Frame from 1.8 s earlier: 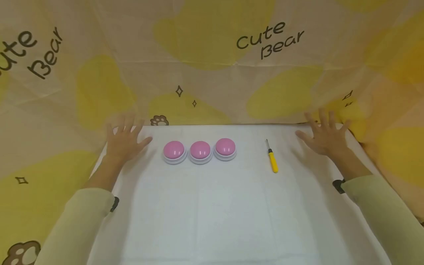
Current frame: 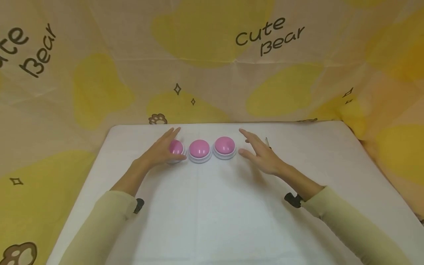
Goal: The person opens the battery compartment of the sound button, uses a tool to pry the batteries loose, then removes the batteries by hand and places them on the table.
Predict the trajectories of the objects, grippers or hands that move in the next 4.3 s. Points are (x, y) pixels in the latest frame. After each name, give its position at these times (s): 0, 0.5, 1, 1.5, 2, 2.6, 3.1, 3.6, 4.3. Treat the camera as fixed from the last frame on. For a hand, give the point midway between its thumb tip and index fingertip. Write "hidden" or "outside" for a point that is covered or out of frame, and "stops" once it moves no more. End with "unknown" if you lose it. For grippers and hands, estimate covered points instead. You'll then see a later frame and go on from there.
pink and white sound button: (176, 151) (176, 151) (176, 151) (176, 144) (186, 146) (196, 151) (202, 154) (207, 165) (212, 175)
white battery cover: hidden hidden hidden hidden hidden hidden hidden (212, 173) (214, 182)
left hand: (180, 143) (176, 147) (177, 149) (178, 142) (185, 142) (194, 141) (203, 150) (207, 166) (214, 178)
right hand: (238, 140) (229, 146) (225, 146) (217, 152) (211, 156) (208, 156) (208, 159) (212, 168) (213, 178)

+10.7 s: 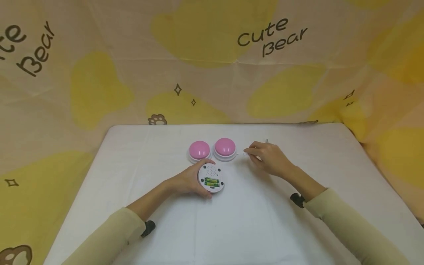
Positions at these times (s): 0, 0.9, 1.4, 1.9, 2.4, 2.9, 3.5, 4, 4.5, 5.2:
yellow-handled screwdriver: (268, 142) (268, 142) (268, 142) (268, 142) (268, 142) (269, 147) (270, 145) (263, 147) (249, 155) (241, 166)
right hand: (245, 154) (252, 153) (252, 155) (260, 146) (265, 157) (266, 157) (268, 146) (257, 151) (244, 163) (238, 174)

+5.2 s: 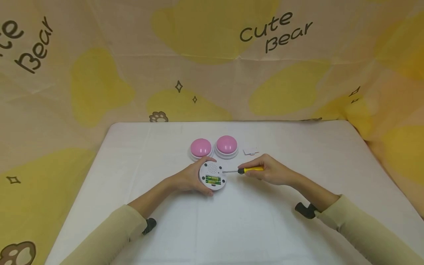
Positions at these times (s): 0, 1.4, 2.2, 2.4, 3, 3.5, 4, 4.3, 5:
right hand: (240, 172) (235, 178) (234, 179) (234, 179) (234, 179) (235, 179) (235, 179) (237, 178) (239, 179)

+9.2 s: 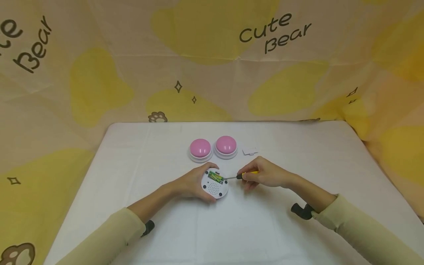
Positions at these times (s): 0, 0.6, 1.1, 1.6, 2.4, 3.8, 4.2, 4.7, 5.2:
yellow-handled screwdriver: (242, 176) (242, 176) (242, 177) (243, 176) (243, 177) (247, 178) (254, 170) (266, 153) (281, 143)
right hand: (238, 179) (238, 178) (238, 179) (238, 179) (238, 178) (242, 180) (250, 172) (264, 155) (278, 144)

